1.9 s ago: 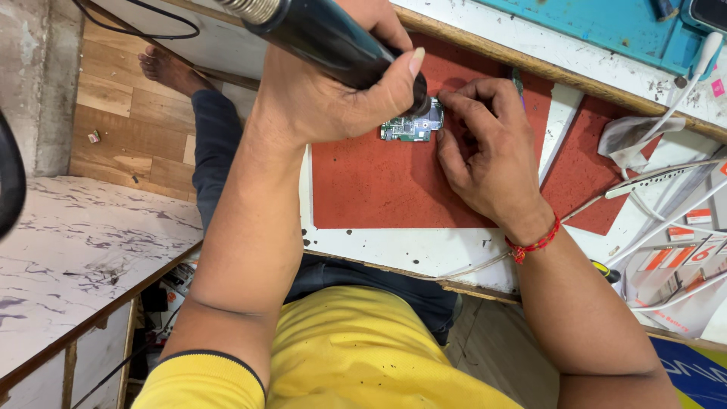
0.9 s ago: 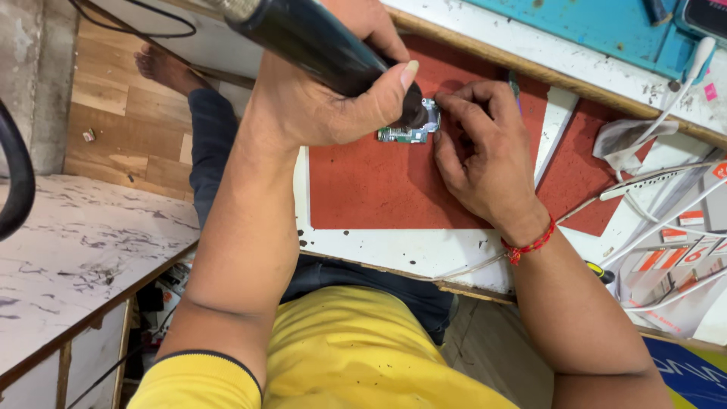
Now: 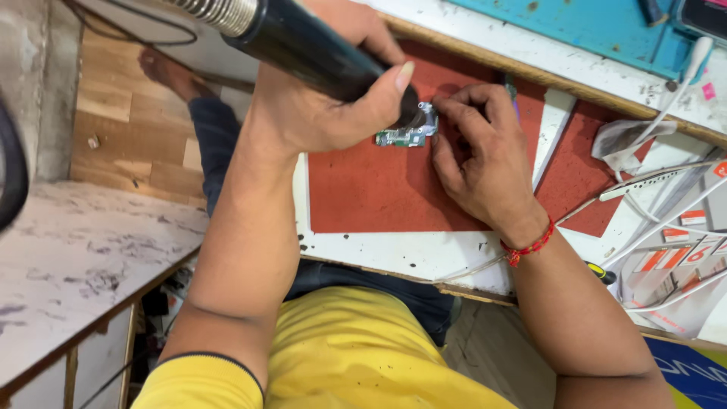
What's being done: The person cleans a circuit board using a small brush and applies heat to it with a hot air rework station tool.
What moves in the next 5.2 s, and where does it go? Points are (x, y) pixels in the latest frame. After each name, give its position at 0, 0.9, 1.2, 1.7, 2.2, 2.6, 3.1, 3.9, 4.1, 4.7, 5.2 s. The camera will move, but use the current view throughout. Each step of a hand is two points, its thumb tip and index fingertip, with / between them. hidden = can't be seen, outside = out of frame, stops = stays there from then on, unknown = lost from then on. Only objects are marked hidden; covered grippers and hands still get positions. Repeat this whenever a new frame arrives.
black hot air gun: (318, 55) (319, 224) (380, 247) hidden outside outside outside stops
small green circuit board: (407, 132) (407, 132) (407, 132) (407, 132) (407, 132) (407, 132) (407, 132) (407, 132) (407, 132) (409, 116) (397, 123)
purple toothbrush: (513, 100) (513, 100) (513, 100) (513, 100) (513, 100) (513, 100) (513, 100) (473, 139) (493, 143) (412, 146) (425, 143)
left hand: (403, 72)/(391, 73) (392, 153)/(398, 112) (433, 205)/(412, 148) outside outside outside outside outside outside (396, 143)/(382, 90) (387, 151)/(368, 99)
right hand: (439, 133)/(438, 102) (435, 167)/(525, 131) (437, 159)/(440, 114) (437, 116)/(509, 43) (422, 134)/(478, 55) (417, 129)/(470, 51) (419, 135)/(457, 54) (478, 165)/(504, 144) (503, 173)/(511, 162) (459, 200)/(429, 142) (462, 195)/(435, 139)

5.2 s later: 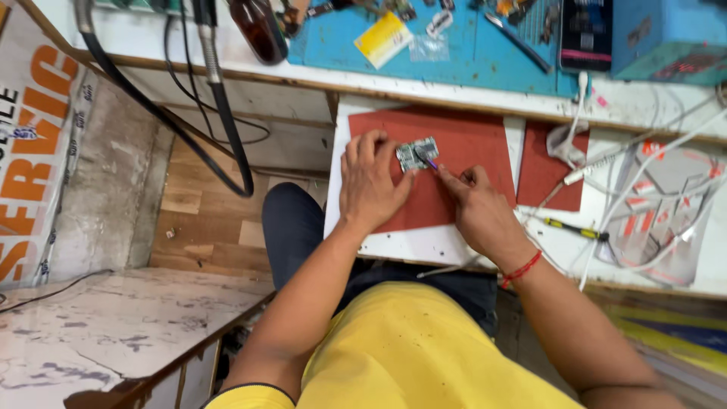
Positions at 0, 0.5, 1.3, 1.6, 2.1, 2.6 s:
purple toothbrush: (435, 167) (434, 153) (435, 154) (448, 148) (459, 146) (460, 146)
brown bottle: (259, 30) (259, 30) (265, 43) (337, 68) (401, 115) (415, 114)
left hand: (413, 174)/(397, 145) (409, 170)/(394, 141) (284, 30)/(234, 13) (337, 79)/(321, 49) (403, 133)/(419, 120) (418, 131)/(433, 123)
right hand: (466, 195)/(441, 163) (458, 189)/(435, 158) (456, 182)/(444, 158) (462, 176)/(455, 150) (468, 176)/(465, 148) (468, 175)/(466, 148)

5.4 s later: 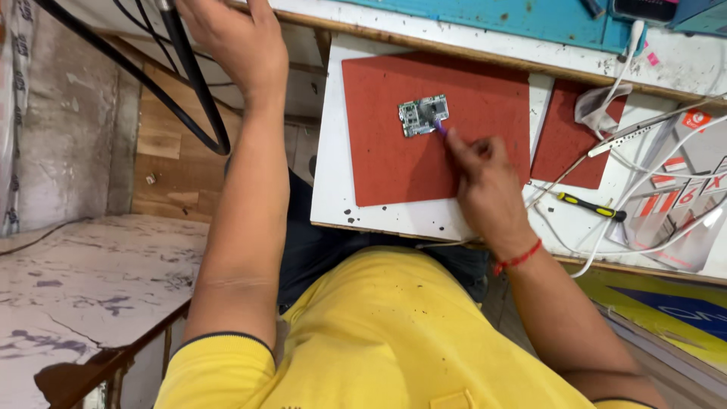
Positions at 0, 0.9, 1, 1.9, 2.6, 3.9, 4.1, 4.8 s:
purple toothbrush: (441, 130) (456, 120) (428, 148) (429, 138) (441, 127) (422, 144) (425, 146) (430, 144)
right hand: (466, 172)/(443, 136) (478, 174)/(450, 136) (477, 176)/(448, 139) (463, 175)/(440, 133) (466, 176)/(446, 131) (467, 172)/(439, 132) (470, 177)/(441, 137) (460, 189)/(438, 146)

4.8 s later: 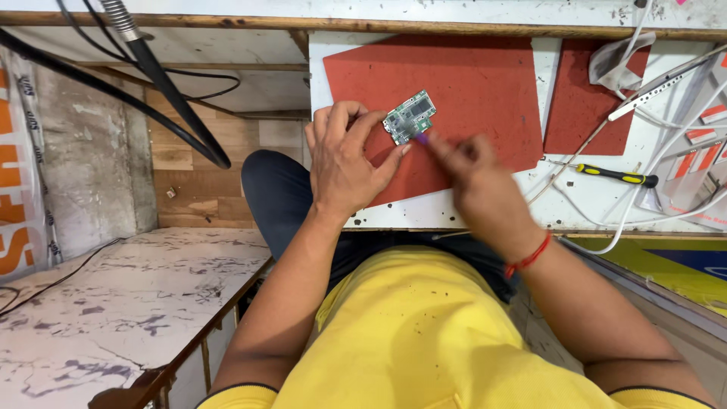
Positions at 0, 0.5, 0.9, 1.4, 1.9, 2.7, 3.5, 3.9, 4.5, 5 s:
small green circuit board: (409, 117) (409, 121) (404, 124) (414, 133) (416, 137) (419, 153) (412, 130) (419, 137) (416, 133) (419, 130)
purple toothbrush: (421, 139) (423, 144) (446, 109) (410, 135) (434, 134) (459, 141) (436, 148) (429, 156) (437, 133) (420, 149)
left hand: (404, 151)/(385, 117) (403, 152)/(378, 102) (406, 159)/(382, 122) (407, 157)/(388, 116) (405, 158)/(393, 121) (428, 178)/(409, 119) (410, 160)/(394, 116) (412, 169)/(397, 128) (414, 161)/(394, 132) (412, 159)/(393, 144)
right hand: (459, 182)/(430, 140) (466, 176)/(432, 135) (497, 127)/(453, 105) (474, 131)/(421, 123) (491, 137)/(440, 125) (491, 172)/(470, 146) (474, 185)/(445, 148) (469, 182)/(441, 149) (467, 172)/(434, 136) (469, 170)/(433, 134)

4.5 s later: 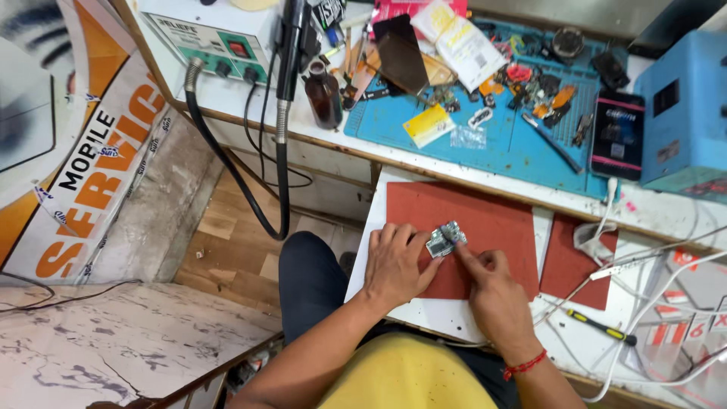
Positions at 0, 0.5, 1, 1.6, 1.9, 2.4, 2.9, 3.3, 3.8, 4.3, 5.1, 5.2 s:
small green circuit board: (444, 240) (446, 238) (444, 228) (438, 227) (438, 226) (440, 228) (443, 240) stops
purple toothbrush: (459, 244) (443, 253) (461, 234) (441, 219) (443, 225) (444, 276) (454, 230) (462, 244) (443, 249) (459, 241) (460, 255) (468, 250)
left hand: (439, 261)/(428, 234) (437, 259)/(424, 243) (434, 250)/(422, 236) (429, 249)/(417, 239) (428, 249)/(416, 238) (425, 250)/(416, 236) (434, 260)/(421, 247) stops
right hand: (478, 282)/(457, 246) (480, 281)/(456, 245) (485, 274)/(461, 239) (473, 266)/(453, 230) (472, 273)/(452, 236) (455, 281)/(438, 255) (473, 272)/(455, 242) (481, 279)/(462, 247) (467, 284)/(449, 250) (480, 281)/(461, 246) (485, 287)/(466, 249) (485, 287)/(467, 247)

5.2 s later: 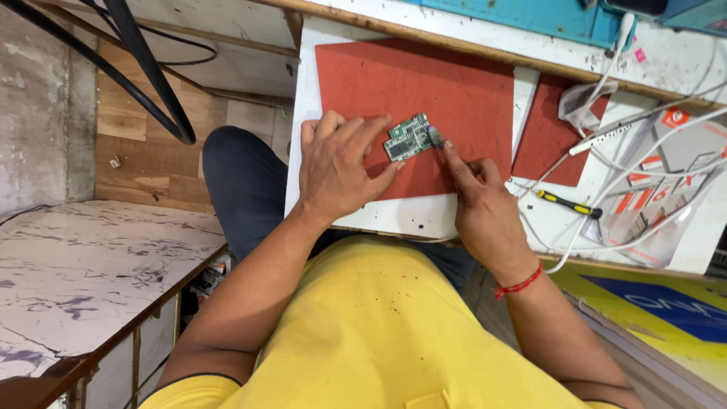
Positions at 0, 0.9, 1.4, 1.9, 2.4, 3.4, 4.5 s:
small green circuit board: (409, 137) (413, 128) (409, 133) (422, 137) (400, 120) (394, 140) (398, 134)
purple toothbrush: (442, 145) (410, 144) (415, 145) (469, 150) (470, 149) (422, 135) (399, 149)
left hand: (399, 167)/(391, 121) (400, 163)/(391, 125) (398, 170)/(388, 128) (408, 152)/(421, 112) (395, 142)/(375, 100) (391, 162)/(369, 126) (389, 164)/(369, 127)
right hand: (464, 188)/(441, 142) (446, 181)/(421, 141) (456, 177)/(418, 143) (481, 183)/(475, 152) (478, 179)/(473, 143) (448, 185)/(419, 143) (432, 186)/(403, 142)

